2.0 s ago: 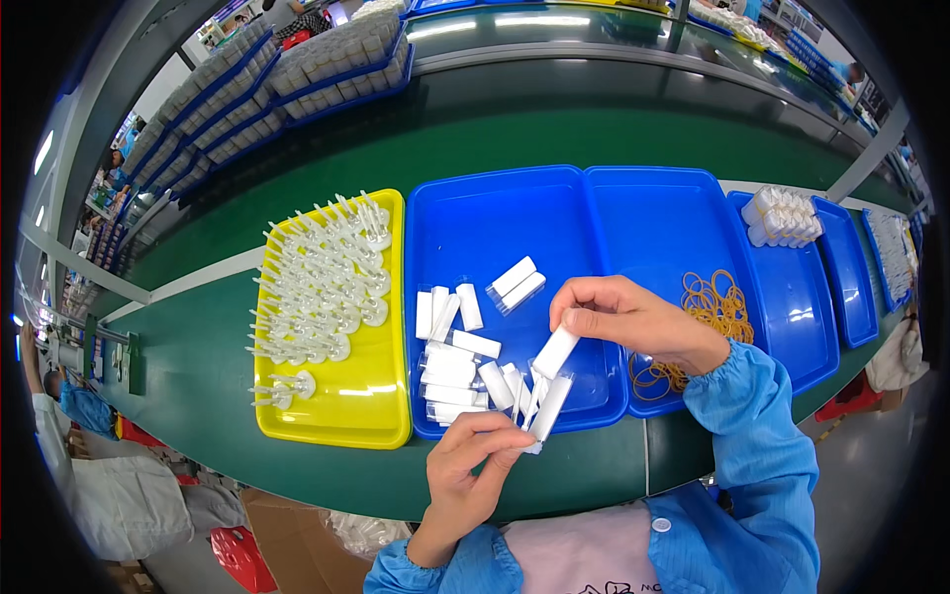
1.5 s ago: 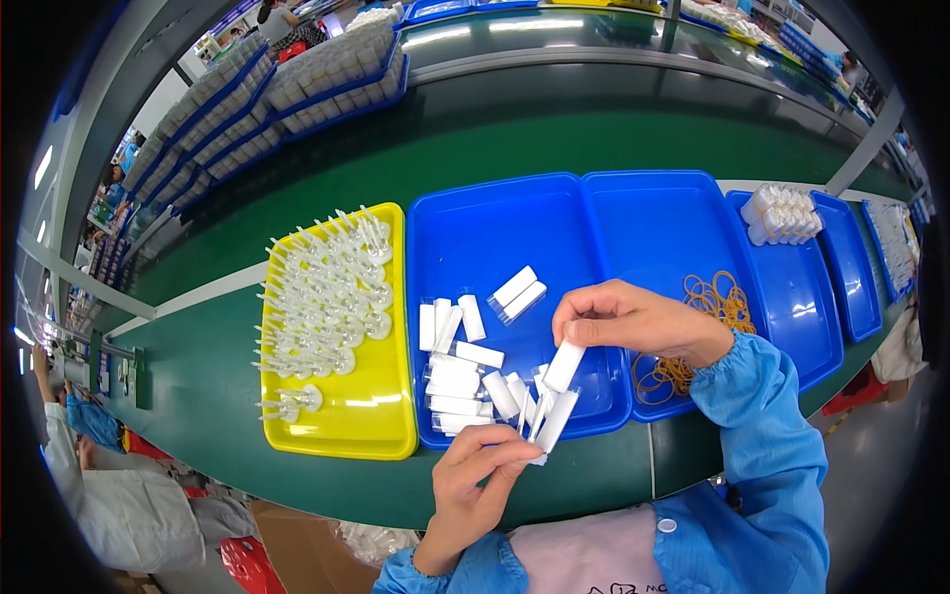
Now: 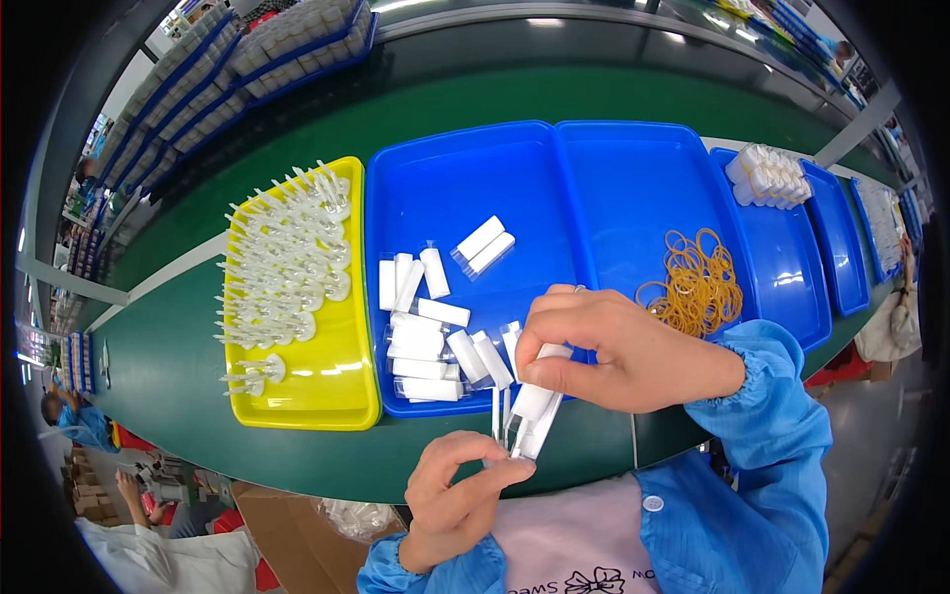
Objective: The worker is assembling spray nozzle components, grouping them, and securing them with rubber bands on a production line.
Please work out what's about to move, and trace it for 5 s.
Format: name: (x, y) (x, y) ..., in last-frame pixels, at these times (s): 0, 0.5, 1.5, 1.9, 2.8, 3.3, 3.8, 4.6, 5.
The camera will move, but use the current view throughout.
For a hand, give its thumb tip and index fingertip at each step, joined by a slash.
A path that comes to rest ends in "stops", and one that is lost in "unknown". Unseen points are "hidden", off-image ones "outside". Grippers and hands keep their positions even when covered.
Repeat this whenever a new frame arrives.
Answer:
white pronged nozzle base: (515, 453) (501, 435) (490, 431) (484, 439) (514, 431) (526, 461) (528, 471) (498, 419) (465, 414)
white sleeve in clear wrap: (491, 251) (491, 251) (491, 320) (497, 320) (539, 345) (551, 378) (569, 403) (509, 376) hidden
left hand: (492, 479)/(524, 465) (493, 438)/(478, 425) (482, 445)/(491, 434) (474, 446)/(474, 438) (497, 455)/(519, 446) (506, 491)/(541, 473) (512, 494)/(541, 478) (485, 429)/(477, 411) (458, 424)/(456, 412)
right hand: (542, 378)/(535, 373) (530, 386)/(517, 370) (504, 342)/(458, 278) (512, 345)/(469, 287) (556, 332)/(538, 323) (567, 369)/(548, 361) (585, 400)/(564, 387) (502, 320)/(474, 294) (485, 230)/(466, 208)

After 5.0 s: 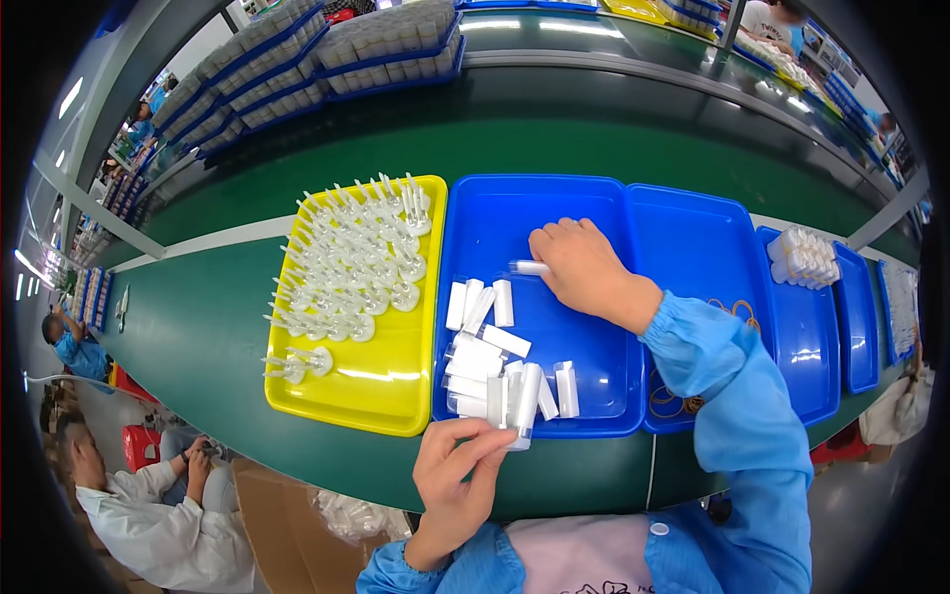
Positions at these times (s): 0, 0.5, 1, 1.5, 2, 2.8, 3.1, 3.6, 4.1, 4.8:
white pronged nozzle base: (514, 437) (546, 460) (543, 457) (546, 477) (573, 494) (611, 436) (624, 433) (554, 434) (610, 459) (604, 443)
white sleeve in clear wrap: (533, 267) (562, 345) (546, 356) (556, 440) hidden hidden hidden hidden hidden hidden
tan rubber band: hidden hidden hidden hidden hidden (657, 400) (629, 442) (646, 460) hidden hidden
left hand: (504, 445)/(507, 434) (522, 481)/(550, 462) (522, 478)/(552, 464) (535, 486)/(543, 477) (583, 512)/(604, 431) (652, 458)/(640, 395) (643, 450)/(639, 422) (558, 460)/(582, 426) (606, 449)/(614, 369) (618, 450)/(614, 359)
right hand: (548, 272)/(534, 248) (554, 341)/(557, 305) (537, 360)/(526, 319) (546, 439)/(540, 394) (625, 424)/(626, 390) (659, 404)/(670, 400) (622, 495)/(622, 488) (697, 453)/(685, 416) (603, 469)/(607, 437) (606, 460)/(611, 417)

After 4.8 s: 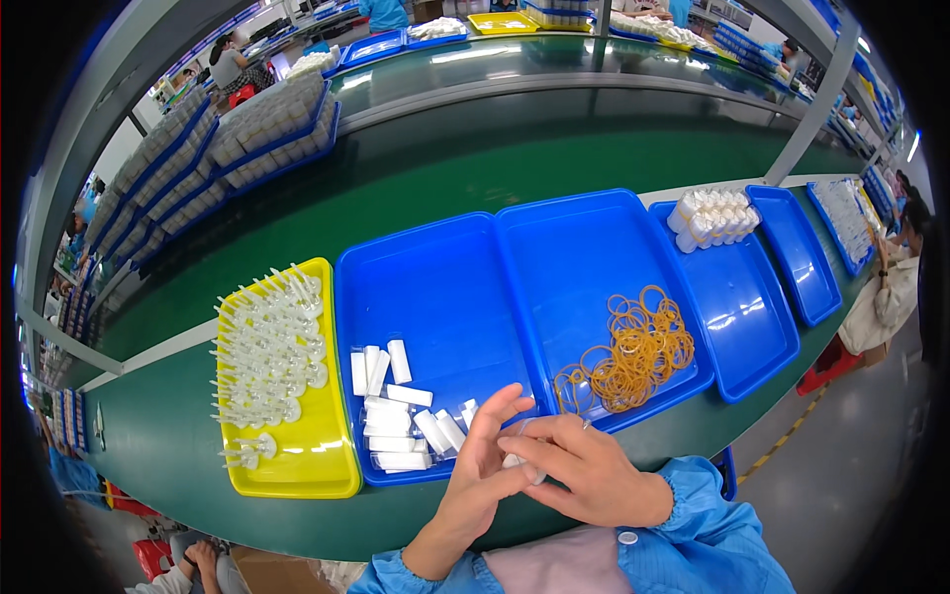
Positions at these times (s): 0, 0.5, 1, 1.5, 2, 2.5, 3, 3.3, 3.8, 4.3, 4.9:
white pronged nozzle base: (522, 466) (612, 417) (756, 247) stops
white pronged nozzle base: (263, 445) (263, 445) (258, 442) (255, 438) (251, 435) (244, 451) (353, 473) (440, 491) (454, 493) (464, 491) (416, 466)
white sleeve in clear wrap: hidden hidden hidden hidden hidden (463, 343) (453, 321) (457, 385) (471, 405) (475, 464) (411, 433)
left hand: (534, 472)/(512, 385) (522, 484)/(531, 420) (271, 460)/(265, 452) (257, 446)/(230, 432) (268, 451)/(253, 431) (247, 457)/(235, 447) (359, 478)/(338, 469) (442, 494)/(428, 484) (455, 496)/(446, 485) (464, 493)/(444, 478) (419, 476)/(397, 465)
right hand: (528, 482)/(509, 444) (611, 441)/(615, 392) (757, 246)/(769, 231) (752, 229)/(768, 207) (445, 454)/(400, 427) (488, 413)/(459, 394) (468, 333)/(442, 313) (458, 375)/(448, 352) (471, 400)/(459, 376) (480, 465)/(468, 439) (499, 418)/(485, 398)

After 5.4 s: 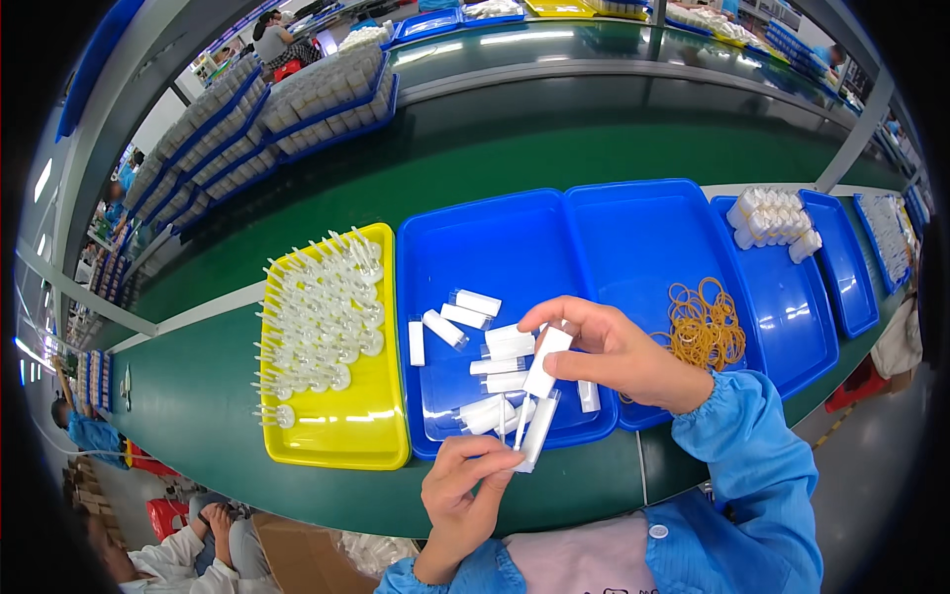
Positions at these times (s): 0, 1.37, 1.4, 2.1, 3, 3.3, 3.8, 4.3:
white pronged nozzle base: (514, 456) (503, 442) (499, 440) (520, 441) (519, 453) (507, 437) (529, 459) (547, 476)
white sleeve in clear wrap: (548, 361) (511, 402) (508, 400) (538, 402) hidden hidden hidden hidden
white sleeve in clear wrap: hidden (547, 343) (547, 343) (538, 344) (533, 409) (514, 394) (546, 416) (573, 434)
white sleeve in clear wrap: (589, 395) (589, 395) (589, 395) (589, 395) (589, 395) (589, 395) (571, 328) (563, 370)
left hand: (513, 466)/(514, 453) (500, 451)/(489, 438) (498, 449)/(487, 437) (515, 448)/(524, 439) (514, 459)/(462, 430) (498, 441)/(486, 430) (519, 465)/(521, 455) (534, 488)/(544, 470)
right hand: (546, 366)/(523, 330) (542, 368)/(526, 322) (543, 355)/(532, 309) (539, 317)/(532, 292) (525, 408)/(517, 388) (554, 381)/(553, 339) (596, 308)/(583, 250) (594, 349)/(548, 291)

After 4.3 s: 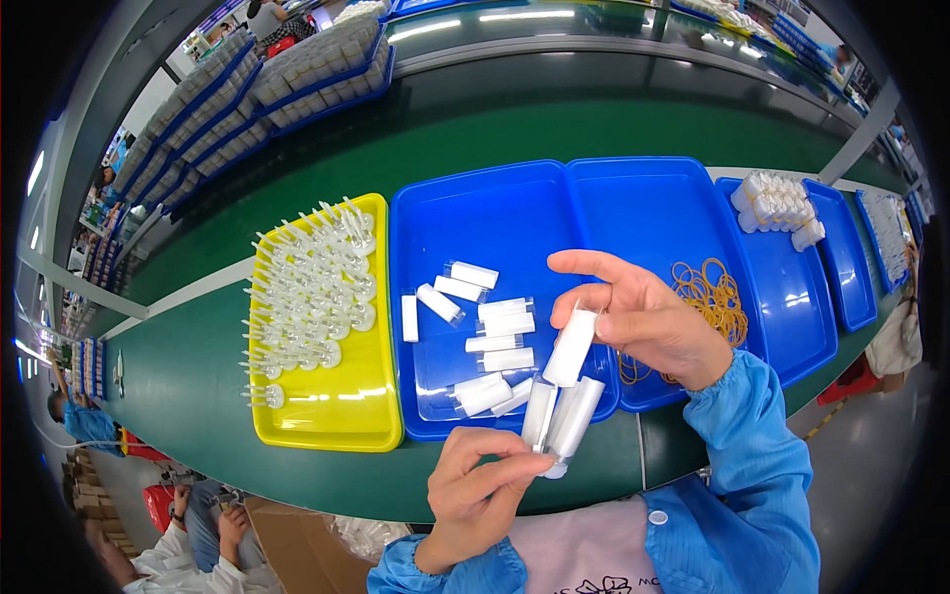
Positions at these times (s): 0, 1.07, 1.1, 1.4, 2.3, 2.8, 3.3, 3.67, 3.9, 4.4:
white pronged nozzle base: (548, 460) (578, 460) (578, 466) (551, 463) (593, 404) (558, 402) (597, 400) (611, 408) (529, 437) (564, 451)
white sleeve in clear wrap: (570, 347) (591, 439) (592, 445) hidden hidden hidden hidden hidden hidden hidden
tan rubber band: hidden hidden hidden hidden (602, 364) (614, 333) (635, 344) (577, 427) (597, 450) (590, 441)
left hand: (533, 472)/(545, 454) (573, 484)/(528, 391) (580, 492)/(527, 382) (566, 490)/(594, 423) (634, 422)/(604, 340) (603, 418)/(582, 388) (635, 415)/(620, 385) (629, 429)/(623, 396) (564, 460)/(557, 427) (524, 427)/(564, 371)
right hand: (601, 326)/(551, 264) (592, 440)/(563, 414) (593, 448)/(566, 422) (643, 349)/(649, 328) (626, 367)/(614, 330) (654, 293)/(644, 259) (659, 305)/(629, 271) (606, 497)/(558, 489) (639, 486)/(631, 464) (609, 448)/(585, 388)

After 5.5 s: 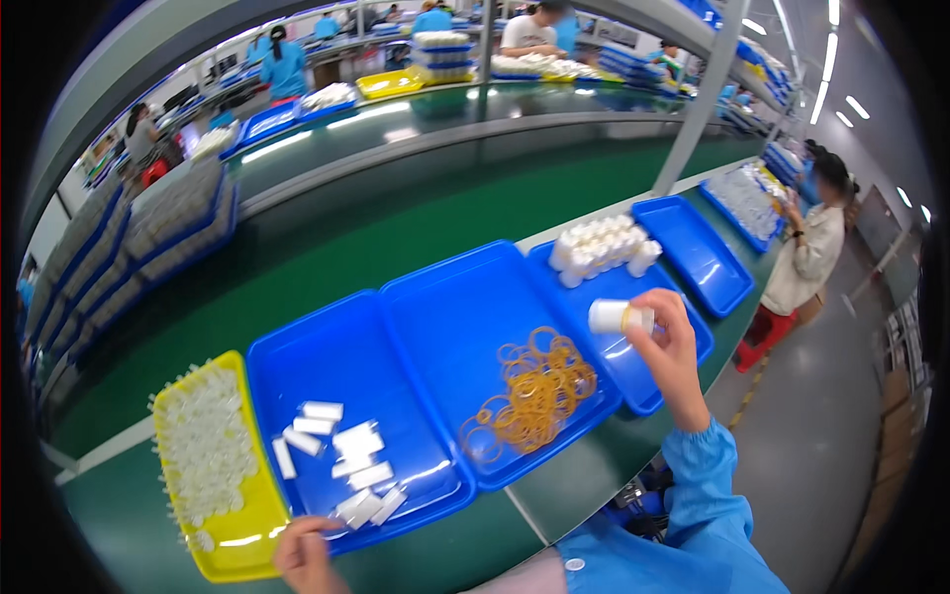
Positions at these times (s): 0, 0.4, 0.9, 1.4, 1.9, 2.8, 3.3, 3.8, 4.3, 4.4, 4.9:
white pronged nozzle base: (617, 316) (638, 268) (622, 255) (611, 281) stops
white pronged nozzle base: (203, 539) (192, 534) (182, 544) (215, 556) (225, 555) (356, 564) (369, 552) (369, 550) (374, 543) (348, 532) (339, 534)
white sleeve in clear wrap: hidden hidden hidden hidden (362, 475) (368, 446) (368, 460) (369, 465) (367, 514) (348, 503) (352, 503)
left hand: (312, 530)/(317, 519) (205, 535)/(188, 528) (184, 547)/(176, 542) (222, 563)/(211, 559) (233, 562)/(220, 559) (370, 562)/(352, 560) (382, 552)/(369, 545) (381, 551)/(368, 544) (383, 543)/(361, 533) (366, 539)/(343, 530) (355, 540)/(341, 530)
right hand: (630, 331)/(635, 305) (638, 267)/(648, 249) (613, 259)/(615, 241) (370, 470)/(345, 463) (361, 472)/(355, 467) (368, 424)/(355, 411) (367, 439)/(357, 421) (367, 445)/(356, 429) (368, 505)/(349, 482) (354, 477)/(341, 458) (366, 438)/(351, 423)

